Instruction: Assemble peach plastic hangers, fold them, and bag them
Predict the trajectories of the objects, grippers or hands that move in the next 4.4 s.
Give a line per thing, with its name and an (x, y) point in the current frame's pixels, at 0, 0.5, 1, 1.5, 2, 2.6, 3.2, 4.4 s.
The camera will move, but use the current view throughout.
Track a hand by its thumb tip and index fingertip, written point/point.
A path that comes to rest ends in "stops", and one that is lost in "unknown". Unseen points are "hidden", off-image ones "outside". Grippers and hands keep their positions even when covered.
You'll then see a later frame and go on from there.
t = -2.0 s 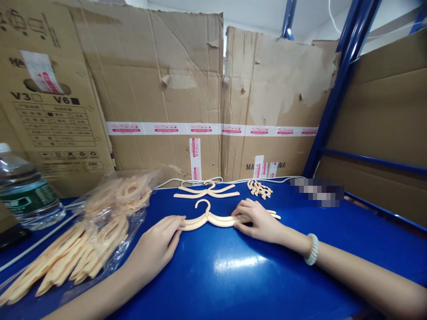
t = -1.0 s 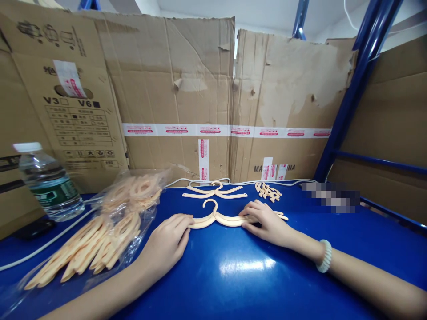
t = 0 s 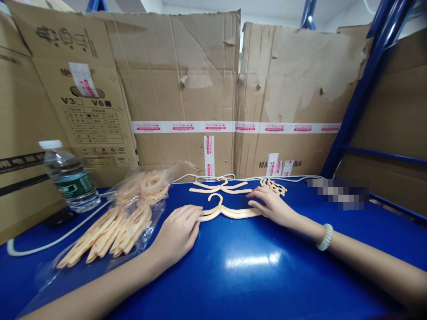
peach plastic hanger: (222, 188) (221, 189) (221, 188) (231, 172) (214, 201) (216, 208) stops
peach hanger end piece: hidden hidden hidden hidden hidden (264, 182) (273, 179) (269, 192)
left hand: (197, 222)/(204, 215) (199, 223)/(207, 217) (199, 223)/(206, 217) (194, 213)/(201, 200) (200, 218)/(208, 214) stops
right hand: (249, 202)/(247, 200) (245, 190)/(243, 188) (243, 191)/(244, 191) (260, 187)/(264, 188) (249, 211)/(252, 215) (266, 192)/(261, 192) (277, 174)/(274, 175) (258, 201)/(262, 202)

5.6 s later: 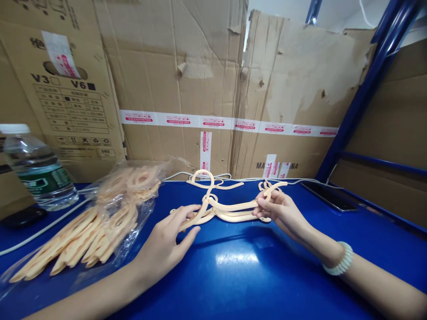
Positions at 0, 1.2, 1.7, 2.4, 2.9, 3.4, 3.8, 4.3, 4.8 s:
peach plastic hanger: (208, 198) (216, 208) stops
peach hanger end piece: (269, 192) (269, 210) stops
left hand: (195, 224)/(201, 211) (188, 225)/(194, 228) (189, 225)/(196, 226) (187, 223)/(190, 226) (187, 225)/(187, 233) (183, 226)/(183, 239) (194, 232)/(190, 248) (204, 250)/(198, 261) (205, 249)/(192, 268)
right hand: (256, 200)/(257, 200) (274, 215)/(275, 215) (275, 214)/(274, 212) (269, 210)/(273, 210) (273, 206)/(280, 208) (275, 192)/(284, 192) (276, 192)/(293, 194) (274, 190)/(285, 190) (276, 186)/(278, 187)

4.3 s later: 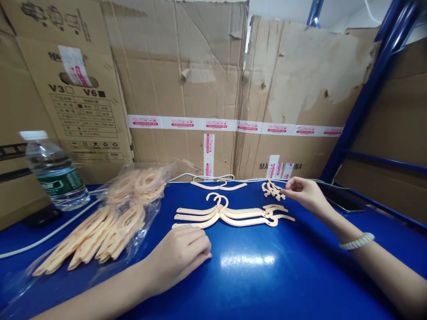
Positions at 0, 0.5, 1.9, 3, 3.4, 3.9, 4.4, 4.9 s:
peach plastic hanger: (221, 186) (221, 186) (219, 185) (215, 204) (219, 208) stops
peach hanger end piece: hidden hidden hidden hidden (272, 187) (268, 186) (264, 179) (270, 193)
left hand: (208, 248)/(204, 258) (210, 247)/(197, 265) (206, 250)/(218, 251) (197, 222)/(209, 214) (200, 226)/(212, 217) (200, 225)/(212, 216) stops
right hand: (277, 191)/(288, 191) (280, 187)/(281, 187) (237, 187)/(236, 183) (250, 216)/(253, 216) (274, 192)/(267, 191) (265, 187)/(260, 188) (264, 194)/(263, 187) (260, 203)/(262, 207)

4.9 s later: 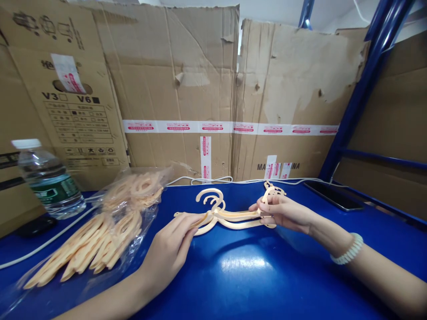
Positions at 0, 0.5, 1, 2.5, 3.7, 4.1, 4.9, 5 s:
peach plastic hanger: (218, 220) (218, 220) (218, 220) (218, 220) (227, 201) stops
peach plastic hanger: (216, 215) (216, 215) (216, 215) (216, 215) (227, 196) (222, 194) stops
peach plastic hanger: (217, 214) (217, 214) (217, 214) (217, 214) (226, 193) (222, 191) stops
peach plastic hanger: (215, 212) (215, 213) (208, 200) (221, 211) (225, 191) (222, 188) stops
peach hanger end piece: (267, 195) (266, 193) (273, 186) (269, 195) stops
peach hanger end piece: hidden hidden hidden hidden hidden (266, 179) (259, 177) (258, 174)
left hand: (194, 228)/(206, 220) (195, 229)/(208, 221) (195, 226)/(200, 222) (199, 251)/(203, 221) (217, 208)/(216, 195) (222, 266)/(230, 229) (210, 244)/(221, 229) (210, 241)/(219, 227)
right hand: (257, 205)/(260, 209) (255, 208)/(262, 209) (278, 184)/(273, 186) (261, 193)/(261, 189) (243, 204)/(241, 192) (262, 177)/(258, 175) (266, 176)/(265, 176) (266, 172)/(265, 172)

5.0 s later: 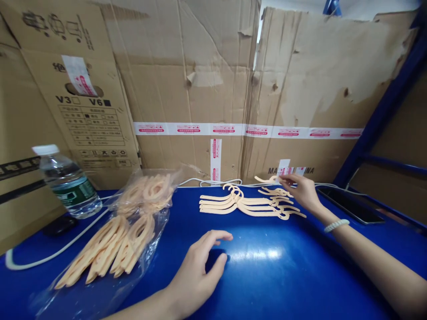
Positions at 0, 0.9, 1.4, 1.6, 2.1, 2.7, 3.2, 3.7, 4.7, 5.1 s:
peach plastic hanger: (237, 205) (230, 203) (241, 202) (250, 204) (252, 211) (247, 198) (238, 227) (237, 218) stops
peach hanger end piece: (270, 180) (190, 216) (183, 214) (183, 213) (185, 215) (181, 219) (184, 237) (184, 229) stops
left hand: (223, 255)/(233, 241) (209, 220)/(206, 223) (204, 215)/(199, 219) (200, 213)/(197, 220) (204, 218)/(196, 223) (203, 219)/(197, 221) (222, 283)/(233, 256) (228, 281)/(232, 245) (227, 271)/(237, 260) (226, 271)/(236, 262)
right hand: (279, 180)/(278, 179) (245, 207)/(244, 208) (251, 211)/(253, 210) (256, 209)/(254, 208) (261, 212)/(257, 214) (258, 212)/(256, 207) (257, 232)/(255, 236) (253, 224)/(252, 227) (292, 187)/(286, 187) (286, 193)/(275, 192)

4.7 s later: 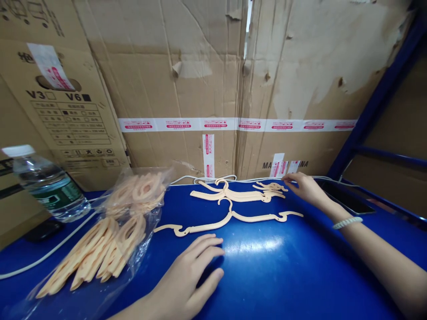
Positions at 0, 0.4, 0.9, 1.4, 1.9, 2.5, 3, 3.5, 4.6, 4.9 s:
peach plastic hanger: (225, 194) (225, 194) (225, 194) (225, 194) (225, 194) (228, 191) (243, 192) (245, 195) (246, 196) (243, 201)
peach hanger end piece: hidden (272, 186) (270, 185) (213, 224) (181, 224) (164, 215) (169, 212) (169, 212) (172, 217) (167, 215)
left hand: (218, 270)/(228, 258) (217, 269)/(228, 260) (217, 270)/(229, 261) (222, 247)/(220, 238) (195, 218)/(195, 230) (188, 209)/(183, 214) (187, 211)/(183, 213) (190, 213)/(184, 218) (192, 219)/(186, 226) (190, 219)/(180, 225)
right hand: (286, 181)/(280, 181) (280, 187)/(270, 187) (278, 187)/(277, 191) (235, 226)/(237, 233) (253, 200)/(251, 200) (255, 197)/(255, 197) (263, 194)/(263, 195) (265, 196)/(264, 196) (268, 192)/(267, 194) (266, 197)/(265, 197)

